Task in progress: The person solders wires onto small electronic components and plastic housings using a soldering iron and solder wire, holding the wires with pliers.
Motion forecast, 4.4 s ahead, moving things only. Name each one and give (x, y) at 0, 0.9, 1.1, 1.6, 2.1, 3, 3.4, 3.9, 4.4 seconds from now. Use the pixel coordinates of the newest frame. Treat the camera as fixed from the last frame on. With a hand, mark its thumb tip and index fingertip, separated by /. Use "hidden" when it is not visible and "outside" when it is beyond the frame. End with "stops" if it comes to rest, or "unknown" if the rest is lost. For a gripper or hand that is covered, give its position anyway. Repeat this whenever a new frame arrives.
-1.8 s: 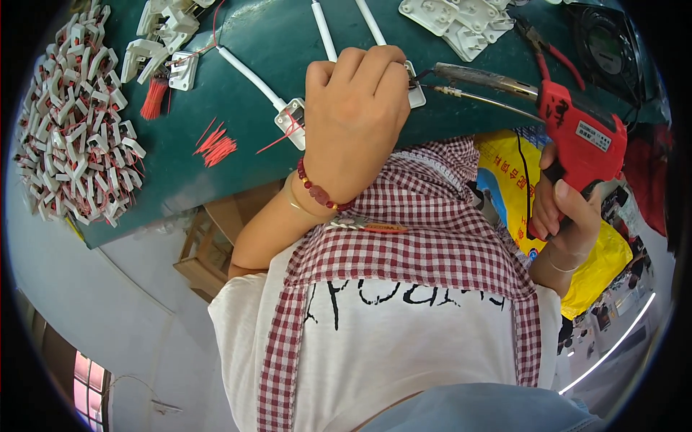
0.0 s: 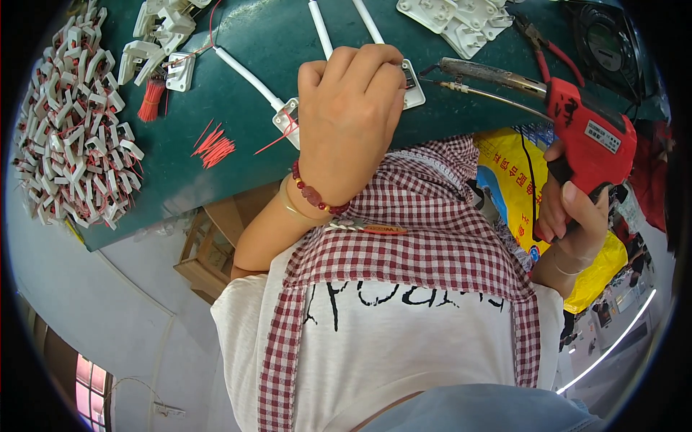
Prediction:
red soldering gun: (584, 130) (593, 138) (595, 139) (592, 144) (589, 149) (539, 120) (555, 116) (557, 114) (582, 117)
white switch housing with stem and red wires: (325, 45) (354, 113) (353, 113) (345, 126) (345, 108) (342, 113) stops
left hand: (391, 85)/(394, 81) (353, 133)/(347, 80) (351, 131)/(346, 83) (354, 128)/(352, 135) (348, 121)/(334, 86) (338, 109)/(338, 111) (337, 109)/(337, 110) (335, 112)/(334, 112) (320, 153)/(285, 110)

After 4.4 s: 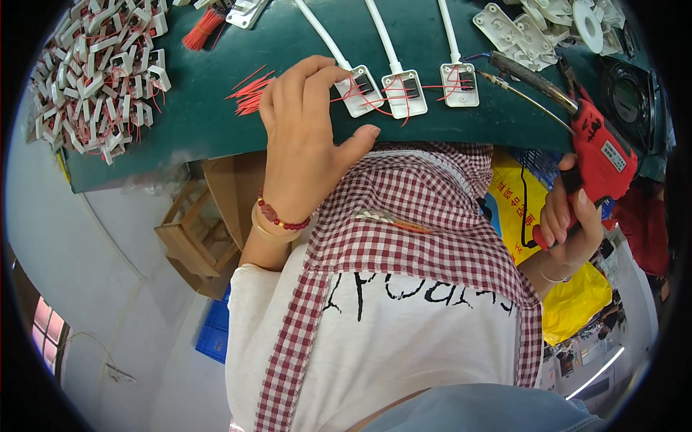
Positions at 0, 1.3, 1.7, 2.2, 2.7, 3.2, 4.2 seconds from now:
red soldering gun: (600, 149) (611, 166) (610, 155) (615, 160) (640, 177) (635, 208) (640, 188)
white switch housing with stem and red wires: (460, 84) (379, 46) (333, 46) hidden hidden hidden hidden
white switch housing with stem and red wires: (404, 94) hidden (310, 45) hidden hidden hidden hidden
white switch housing with stem and red wires: (359, 91) (307, 46) (309, 61) hidden hidden hidden hidden
left hand: (362, 130)/(347, 76) outside outside unknown
right hand: (586, 190)/(566, 153) (591, 183)/(582, 152) (592, 169)/(584, 144) (598, 174)/(591, 147) (620, 191)/(613, 156) (616, 223)/(614, 188) (624, 200)/(619, 167)

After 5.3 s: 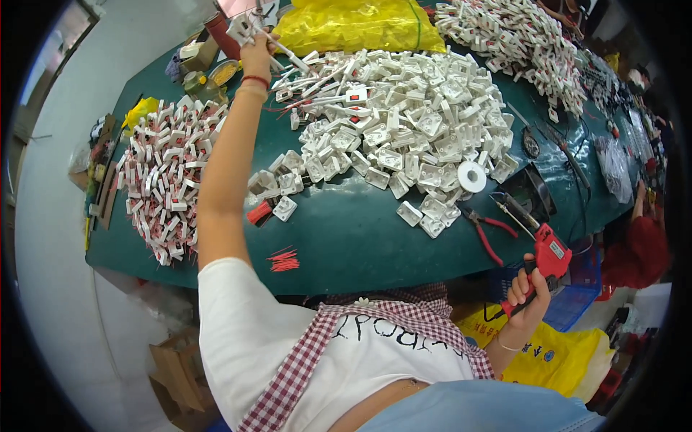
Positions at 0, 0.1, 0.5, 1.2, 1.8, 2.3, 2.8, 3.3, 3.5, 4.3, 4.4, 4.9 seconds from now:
red soldering gun: (550, 252) (552, 259) (535, 257) (546, 269) (545, 265) (536, 270) (530, 265) (532, 267) (532, 266) (534, 258) (530, 256) (526, 248)
white switch housing with stem and red wires: hidden hidden (392, 248) (388, 246) (387, 243) (425, 235) (422, 233) (428, 234) (425, 234) (423, 242) stops
left hand: (262, 32)/(270, 31) (292, 51)/(297, 47) (365, 189)/(370, 191) (339, 240)/(355, 239) (364, 180)/(375, 175) (354, 181)/(358, 177) (351, 170)/(353, 168) (353, 169)/(354, 171) (351, 169)/(352, 170) (362, 191)/(351, 163) (363, 194)/(371, 178) (348, 287)/(361, 263)
right hand: (539, 270)/(529, 254) (539, 277)/(530, 261) (521, 279)/(513, 263) (533, 288)/(521, 271) (535, 282)/(524, 267) (525, 290)/(516, 273) (517, 285)/(509, 271) (520, 286)/(511, 271) unknown

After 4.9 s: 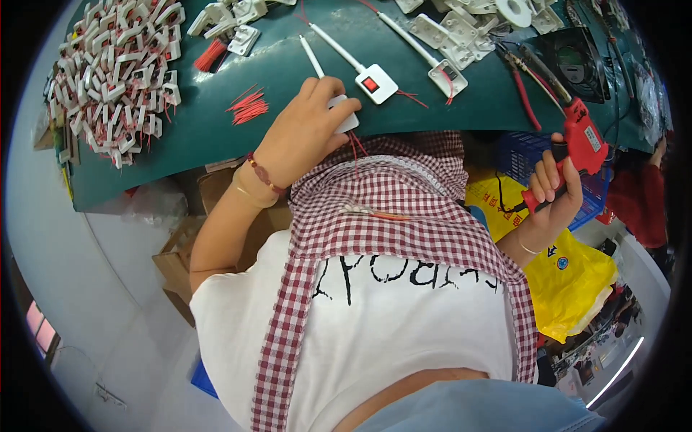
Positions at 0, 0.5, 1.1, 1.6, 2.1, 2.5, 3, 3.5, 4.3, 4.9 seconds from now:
red soldering gun: (583, 136) (581, 140) (579, 145) (516, 112) (470, 100) (475, 106) (528, 124) (554, 138) (562, 146) (554, 126)
white switch housing with stem and red wires: (376, 83) (376, 83) (376, 83) (376, 83) (376, 83) (376, 83) (376, 83) (376, 83) (375, 81) (362, 85)
white switch housing with stem and red wires: (344, 114) (341, 103) (342, 100) (332, 90) (386, 89) (410, 107) (320, 116) (332, 105) stops
left hand: (338, 142)/(356, 108) (294, 81)/(296, 61) (322, 34)/(299, 46) (266, 14)/(267, 27) (245, 37)/(233, 50) (290, 43)/(287, 38) (271, 12)/(296, 20) outside (334, 46)/(344, 42) (315, 10)/(329, 1)

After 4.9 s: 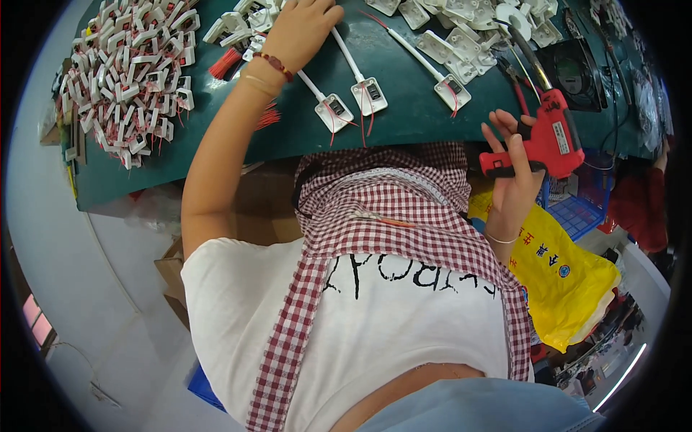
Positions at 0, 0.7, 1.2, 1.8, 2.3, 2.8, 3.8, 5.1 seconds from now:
red soldering gun: (552, 134) (518, 104) (482, 97) (546, 115) (575, 128) (514, 105) (495, 93) (580, 111)
white switch housing with stem and red wires: (369, 96) (383, 108) (387, 109) (389, 113) (389, 113) (389, 113) (389, 113) (401, 121)
white switch housing with stem and red wires: (334, 112) (334, 112) (334, 112) (348, 121) (353, 112) (354, 115) (315, 86) (315, 86)
left hand: (324, 22)/(338, 14) (323, 22)/(324, 19) (327, 6)/(328, 4) (339, 131)/(352, 124) (355, 114)/(353, 109) (343, 113)/(340, 110) (351, 122)/(345, 117) (391, 125)/(397, 119)
right hand: (515, 134)/(524, 116) (478, 114)/(480, 90) (441, 122)/(436, 91) (513, 137)/(508, 106) (552, 161)/(538, 121) (503, 153)/(489, 131) (487, 134)/(487, 136) (572, 146)/(547, 127)

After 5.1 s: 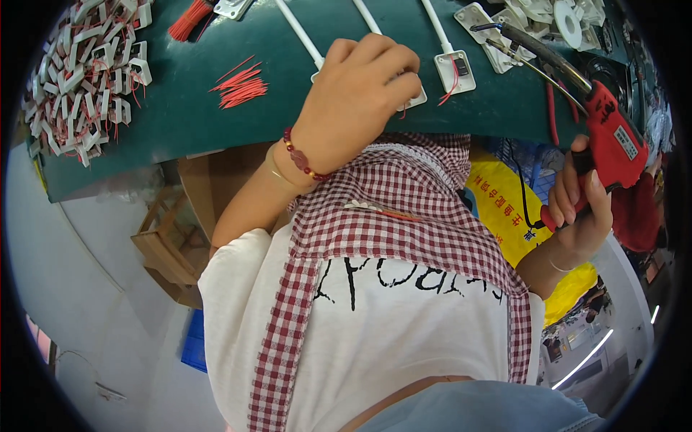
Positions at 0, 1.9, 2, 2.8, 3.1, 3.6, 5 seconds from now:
red soldering gun: (613, 138) (557, 129) (557, 128) (552, 124) (551, 123) (564, 121) (603, 164)
white switch housing with stem and red wires: (414, 95) (389, 93) stops
left hand: (398, 96)/(407, 90) (369, 86)/(373, 84) (369, 87)/(373, 85) (369, 87)/(369, 85) (368, 86)/(371, 84) (368, 87)/(371, 84) (448, 79)/(440, 70)
right hand: (598, 171)/(574, 136) (544, 170)/(522, 153) (544, 169)/(522, 153) (541, 169)/(523, 160) (543, 167)/(520, 156) (555, 159)/(528, 141) (587, 193)/(570, 158)

